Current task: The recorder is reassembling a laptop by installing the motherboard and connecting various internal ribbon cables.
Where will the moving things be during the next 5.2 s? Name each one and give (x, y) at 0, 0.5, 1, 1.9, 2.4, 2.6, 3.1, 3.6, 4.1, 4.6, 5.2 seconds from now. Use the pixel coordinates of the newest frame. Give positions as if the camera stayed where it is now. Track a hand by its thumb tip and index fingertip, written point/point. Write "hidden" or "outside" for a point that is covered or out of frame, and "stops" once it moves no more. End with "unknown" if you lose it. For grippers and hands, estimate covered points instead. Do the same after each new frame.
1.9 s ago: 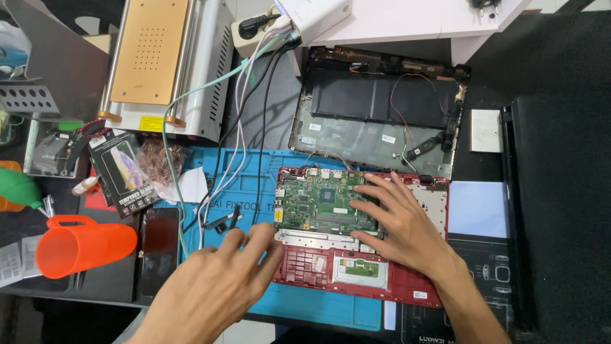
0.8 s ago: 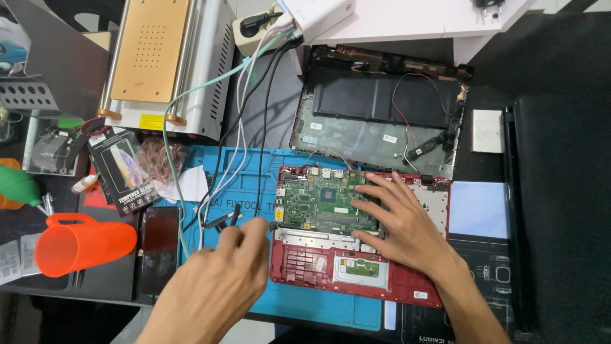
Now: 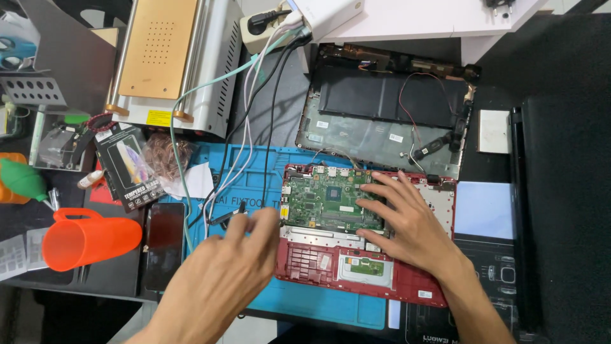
black-handled precision screwdriver: (276, 241) (281, 256) (307, 248) (318, 246) (320, 245) (320, 246) (322, 244) (325, 248) (322, 247) (322, 248) (312, 246)
left hand: (250, 260)/(261, 236) (260, 267)/(254, 250) (288, 255)/(284, 238) (299, 256)/(295, 238) (299, 255)/(297, 237) (299, 256)/(299, 237) (303, 257)/(302, 236) (306, 257)/(305, 238) (302, 257)/(300, 238) (301, 259)/(301, 238) (289, 252)/(287, 236)
right hand: (360, 235)/(359, 205) (361, 242)/(360, 219) (390, 233)/(385, 227) (382, 247)/(378, 239) (381, 247)/(381, 232) (379, 248)/(376, 233) (377, 244)/(380, 234) (383, 244)/(384, 231) (382, 246)/(387, 234) (387, 239)/(388, 235) (404, 224)/(402, 223)

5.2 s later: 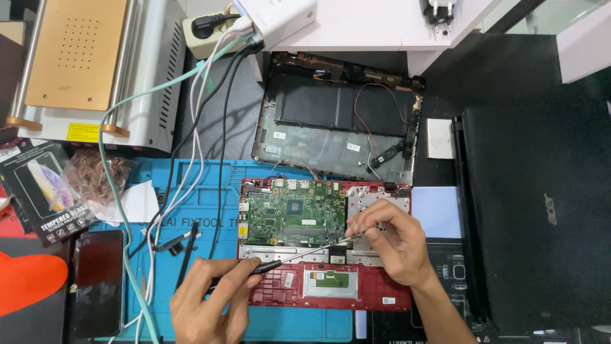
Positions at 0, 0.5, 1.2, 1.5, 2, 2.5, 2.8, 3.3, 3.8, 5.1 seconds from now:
black-handled precision screwdriver: (278, 264) (259, 273) (201, 271) (204, 268) (240, 268) (259, 274) (259, 276) (210, 267) (213, 261) hidden
left hand: (253, 273)/(250, 257) (237, 289)/(234, 268) (167, 318)/(187, 281) (171, 312)/(189, 278) (210, 296)/(208, 272) (208, 312)/(227, 277) (210, 314)/(229, 279) (174, 311)/(196, 275) (176, 305)/(198, 268) (207, 297)/(215, 270)
right hand: (366, 229)/(364, 229) (343, 245)/(342, 228) (321, 247)/(320, 194) (320, 246)/(319, 194) (317, 259)/(316, 209) (319, 250)/(316, 243) (315, 257)/(317, 249) (309, 259)/(300, 224) (310, 254)/(300, 225) (310, 251)/(303, 228)

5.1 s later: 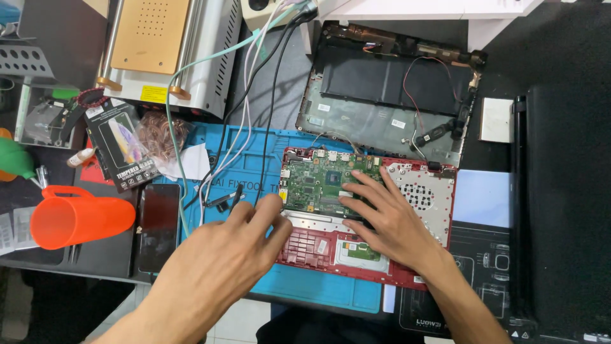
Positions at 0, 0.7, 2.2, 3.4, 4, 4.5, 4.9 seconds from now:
black-handled precision screwdriver: hidden (278, 208) (274, 210) (226, 227) (257, 245) (276, 241) (288, 240)
left hand: (247, 248)/(257, 225) (237, 244)/(240, 229) (248, 228)/(233, 216) (211, 237)/(199, 239) (237, 252)/(231, 241) (258, 249)/(253, 238) (269, 246)/(265, 241)
right hand: (346, 225)/(342, 202) (349, 221)/(343, 201) (349, 219)/(343, 200) (351, 218)/(347, 200) (345, 236)/(342, 216) (358, 223)/(358, 216) (351, 234)/(353, 226)

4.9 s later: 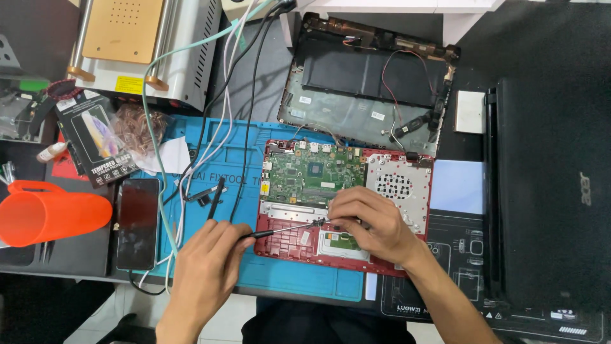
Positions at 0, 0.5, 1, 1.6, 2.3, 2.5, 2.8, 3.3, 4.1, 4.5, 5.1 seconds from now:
black-handled precision screwdriver: (269, 232) (274, 233) (277, 233) (276, 232) (277, 231) (278, 231) (267, 231) (259, 234) (225, 231) (222, 218) (235, 215)
left hand: (250, 239)/(245, 234) (254, 241)/(249, 234) (258, 242)/(253, 234) (260, 243)/(253, 233) (261, 241)/(254, 233) (261, 241)/(255, 232) (253, 242)/(247, 234) (239, 242)/(233, 237) (215, 246)/(205, 239) (205, 237)/(200, 229) (203, 252)/(222, 226)
right hand: (333, 224)/(334, 216) (328, 236)/(328, 218) (328, 231)/(328, 220) (333, 227)/(330, 220) (325, 230)/(322, 224) (328, 229)/(327, 224) (336, 214)/(330, 208) (338, 210)/(336, 201) (324, 227)/(319, 203) (329, 215)/(324, 198) (329, 216)/(324, 198)

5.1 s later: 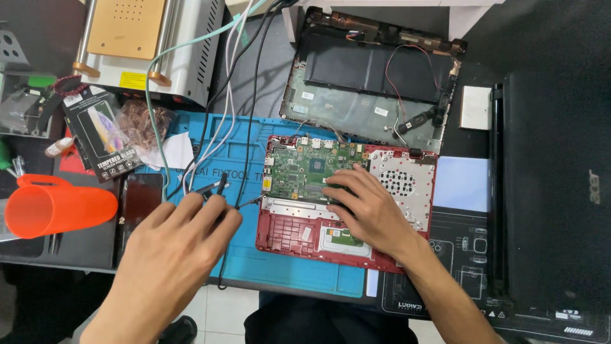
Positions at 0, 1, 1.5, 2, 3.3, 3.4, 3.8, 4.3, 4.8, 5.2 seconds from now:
black-handled precision screwdriver: (239, 206) (256, 198) (260, 198) (248, 204) (269, 223) (268, 223) (268, 226) (269, 228) (274, 230) (266, 224)
left hand: (207, 242)/(225, 217) (218, 226)/(229, 197) (223, 230)/(238, 200) (202, 225)/(218, 199) (248, 229)/(244, 219) (249, 229)/(244, 220) (246, 228)/(241, 224) (248, 233)/(242, 222) (249, 234)/(245, 225) (242, 229)/(238, 220)
right hand: (332, 210)/(327, 192) (332, 210)/(327, 193) (334, 211)/(327, 194) (332, 211)/(327, 192) (332, 227)/(333, 215) (329, 228)/(331, 214) (331, 228)/(332, 220) (343, 226)/(342, 222) (347, 221)/(346, 216) (364, 205)/(364, 202)

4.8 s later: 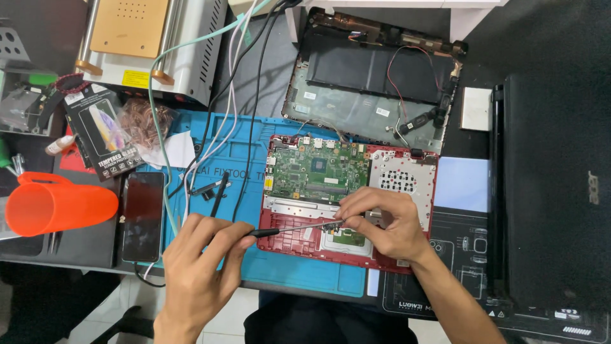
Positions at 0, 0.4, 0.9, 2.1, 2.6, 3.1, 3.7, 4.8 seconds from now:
black-handled precision screwdriver: (275, 231) (267, 226) (272, 227) (263, 232) (230, 208) (242, 203) (248, 202) (249, 197)
left hand: (250, 235)/(246, 226) (243, 230)/(239, 221) (246, 231)/(244, 224) (240, 238)/(232, 226) (196, 235)/(206, 211) (211, 233)/(222, 207) (227, 220)/(210, 210) (220, 212)/(212, 201)
right hand: (348, 222)/(347, 217) (365, 206)/(365, 203) (346, 227)/(344, 222) (347, 215)/(344, 206) (335, 206)/(335, 184) stops

